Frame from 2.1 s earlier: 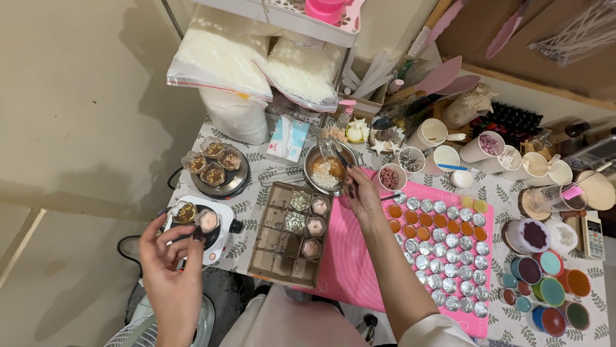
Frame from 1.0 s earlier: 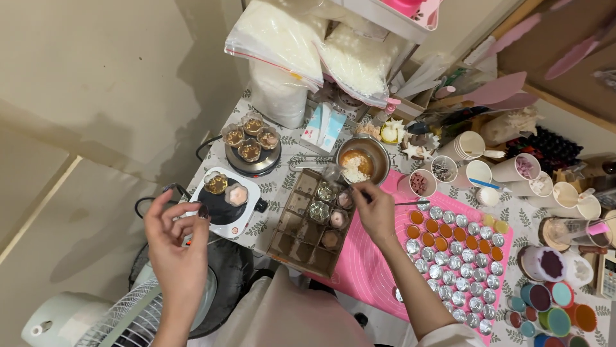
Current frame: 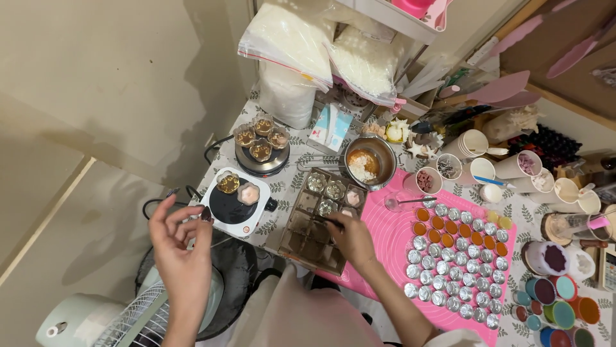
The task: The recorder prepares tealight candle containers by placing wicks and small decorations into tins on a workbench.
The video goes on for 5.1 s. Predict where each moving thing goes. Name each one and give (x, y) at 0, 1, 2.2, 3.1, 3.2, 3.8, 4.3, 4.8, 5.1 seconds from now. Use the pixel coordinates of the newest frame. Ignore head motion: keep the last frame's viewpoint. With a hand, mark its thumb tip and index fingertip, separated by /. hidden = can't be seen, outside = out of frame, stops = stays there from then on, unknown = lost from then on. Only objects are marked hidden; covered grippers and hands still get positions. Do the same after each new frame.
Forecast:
black tweezers: (325, 220) hidden (243, 189) hidden hidden hidden (376, 155) (369, 167) (372, 169)
clear hexagonal glass cup: (228, 182) (228, 182) (228, 184) (226, 192) (225, 192) (278, 157) (362, 149) (359, 155) (363, 152)
left hand: (206, 222)/(173, 197) (168, 232)/(130, 214) (163, 235)/(123, 217) (166, 230)/(130, 213) (167, 228)/(130, 212) (177, 217)/(145, 201) (210, 218)/(181, 200) (230, 222)/(205, 196) (232, 224)/(207, 197)
right hand: (328, 224)/(329, 216) (243, 196)/(248, 192) (249, 194)/(251, 191) (262, 207)/(253, 205) (262, 208)/(254, 206) (311, 176)/(310, 171) (383, 158)/(383, 155) (378, 177)/(375, 174) (381, 180)/(378, 177)

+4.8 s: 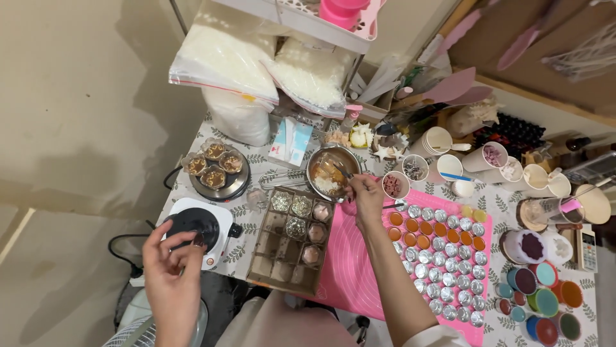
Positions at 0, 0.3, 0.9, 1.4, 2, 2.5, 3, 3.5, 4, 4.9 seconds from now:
black tweezers: (344, 172) (348, 172) (347, 172) (344, 174) (307, 221) (304, 186) (301, 153) (308, 151) (306, 148) (309, 141)
clear hexagonal glass cup: (328, 162) (332, 158) (334, 156) (330, 160) (290, 215) (277, 221) stops
blue and white tissue pack: (290, 142) (290, 142) (290, 142) (290, 142) (290, 142) (290, 142) (290, 142) (290, 142) (290, 142) (306, 138)
left hand: (197, 247)/(168, 223) (199, 249)/(170, 224) (199, 253)/(171, 227) (198, 254)/(170, 227) (192, 263)/(161, 238) (200, 260)/(172, 233) (253, 237)/(232, 204) (256, 231)/(235, 201) (268, 211)/(251, 185) (299, 158)/(277, 128)
right hand: (353, 180)/(350, 177) (357, 183)/(355, 180) (357, 185)/(355, 182) (355, 186)/(352, 183) (316, 226)/(315, 223) (291, 231)/(292, 229) (301, 155)/(308, 155) (313, 154)/(316, 152) (313, 153)/(312, 155) (319, 147)/(318, 147)

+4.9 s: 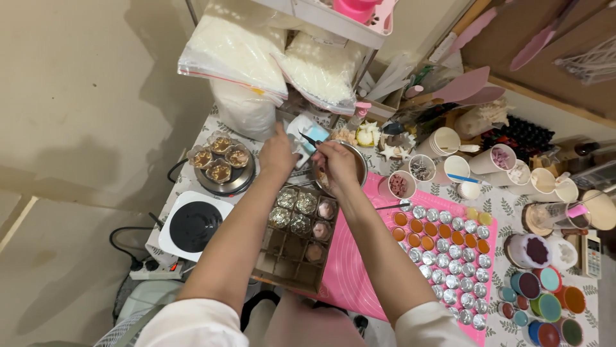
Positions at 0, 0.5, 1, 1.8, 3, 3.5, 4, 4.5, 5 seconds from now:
black tweezers: (310, 141) (323, 149) (319, 145) (317, 196) (310, 215) (313, 217) (299, 219) (303, 224) (330, 228)
blue and white tissue pack: (307, 137) (307, 138) (299, 150) (287, 159) stops
white tissue: hidden (303, 126) (293, 123) (294, 177) (287, 208) (257, 184) (262, 191) (268, 215) (305, 215)
left hand: (299, 157)/(278, 126) (300, 166)/(284, 132) (304, 150)/(281, 133) (281, 191)/(279, 172) (268, 224)/(270, 192) (246, 196)/(240, 192) (249, 207)/(250, 196) (257, 231)/(261, 224) (276, 252)/(281, 245)
right hand: (320, 146)/(319, 147) (335, 156)/(334, 157) (332, 151)/(331, 153) (305, 199)/(305, 192) (312, 216)/(304, 213) (320, 224)/(314, 215) (304, 224)/(297, 216) (312, 228)/(303, 220) (336, 232)/(330, 235)

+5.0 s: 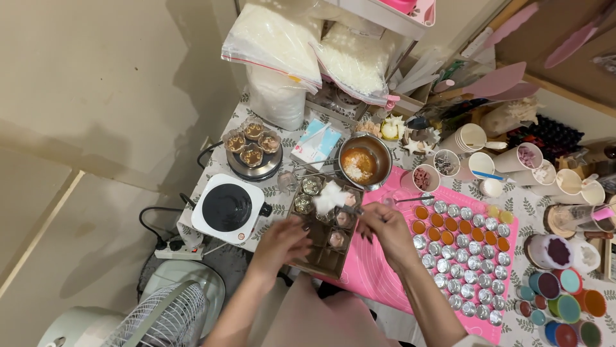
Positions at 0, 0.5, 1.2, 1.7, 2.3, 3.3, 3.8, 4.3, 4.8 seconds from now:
white tissue: (330, 198) hidden hidden (310, 185) (310, 185) (304, 203) stops
left hand: (301, 231)/(305, 225) (289, 211)/(280, 193) (293, 163)/(296, 165) (290, 183)/(294, 179) (282, 212)/(279, 203) (279, 227)/(272, 214) (292, 226)/(285, 225) (301, 219)/(287, 214) (300, 216)/(286, 213)
right hand: (360, 215)/(354, 218) (324, 187)/(316, 179) (328, 187)/(331, 191) (322, 188)/(323, 188) (323, 191)/(320, 190) (317, 209)/(321, 216) (319, 208)/(322, 208) (316, 209)/(318, 209) (318, 202)/(320, 201)

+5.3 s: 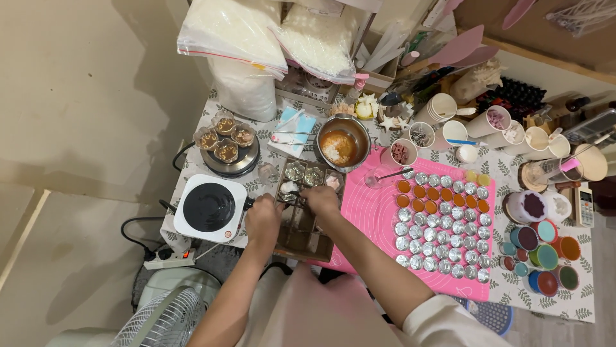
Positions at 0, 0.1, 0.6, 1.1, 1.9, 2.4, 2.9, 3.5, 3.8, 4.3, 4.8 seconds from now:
black tweezers: (301, 197) (300, 199) hidden hidden hidden (331, 193) hidden hidden hidden (329, 192) (338, 198)
glass cup with pink wax: (269, 173) (269, 173) (269, 173) (269, 173) (269, 173) (269, 173) (269, 173) (269, 173) (269, 173) (269, 173) (236, 184)
white tissue: (289, 188) (290, 189) (308, 197) (305, 196) (305, 197) (317, 182) (307, 179) (309, 174) (311, 175) (314, 178) (325, 185)
left hand: (283, 207)/(272, 208) (282, 208)/(272, 208) (294, 224)/(283, 219) (295, 225)/(288, 219) (290, 222)/(287, 223) (291, 221)/(289, 222) (291, 221)/(288, 221) (291, 219)/(290, 223) (292, 220)/(290, 222) (270, 193)/(271, 198) (263, 179)/(263, 179)
right hand: (303, 193)/(302, 194) (307, 196)/(307, 197) (325, 214)/(321, 205) (315, 200)/(318, 200) (310, 210)/(309, 207) (335, 195)/(335, 199) (317, 180)/(321, 182) (322, 176)/(324, 179) (320, 182)/(321, 178) (334, 193)/(338, 198) (345, 200)/(349, 205)

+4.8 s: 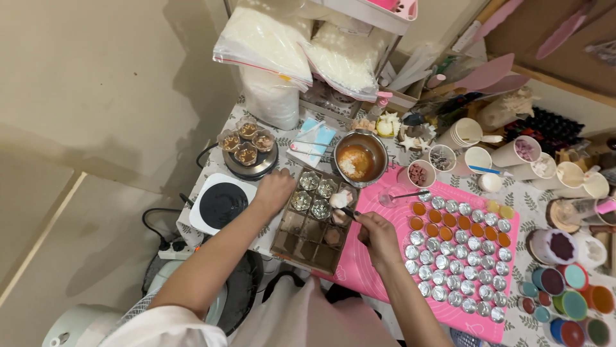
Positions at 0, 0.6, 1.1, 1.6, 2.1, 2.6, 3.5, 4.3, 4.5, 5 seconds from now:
black tweezers: (351, 214) (335, 213) (347, 215) (367, 228) (365, 231) (370, 233) (375, 232) (368, 228) stops
glass cup with pink wax: (253, 189) (216, 198) stops
glass cup with pink wax: (340, 216) (340, 216) (340, 216) (340, 216) (340, 216) (340, 216) hidden (251, 225) (209, 221) (208, 215)
white tissue: (340, 200) (323, 199) (334, 202) (357, 214) (354, 217) (360, 220) (365, 219) (358, 217) stops
left hand: (280, 186)/(280, 187) (203, 198)/(199, 198) (205, 194)/(199, 193) (292, 212)/(290, 202) (280, 181)/(284, 186) (281, 182)/(264, 181) (342, 227)/(337, 200) (264, 231)/(219, 204) (221, 226)/(174, 203) (219, 222)/(169, 198)
right hand: (359, 217)/(362, 222) (343, 213)/(343, 216) (354, 217)/(357, 222) (374, 232)/(374, 237) (374, 234)/(374, 240) (379, 235)/(381, 244) (383, 236)/(383, 241) (376, 232)/(376, 237) stops

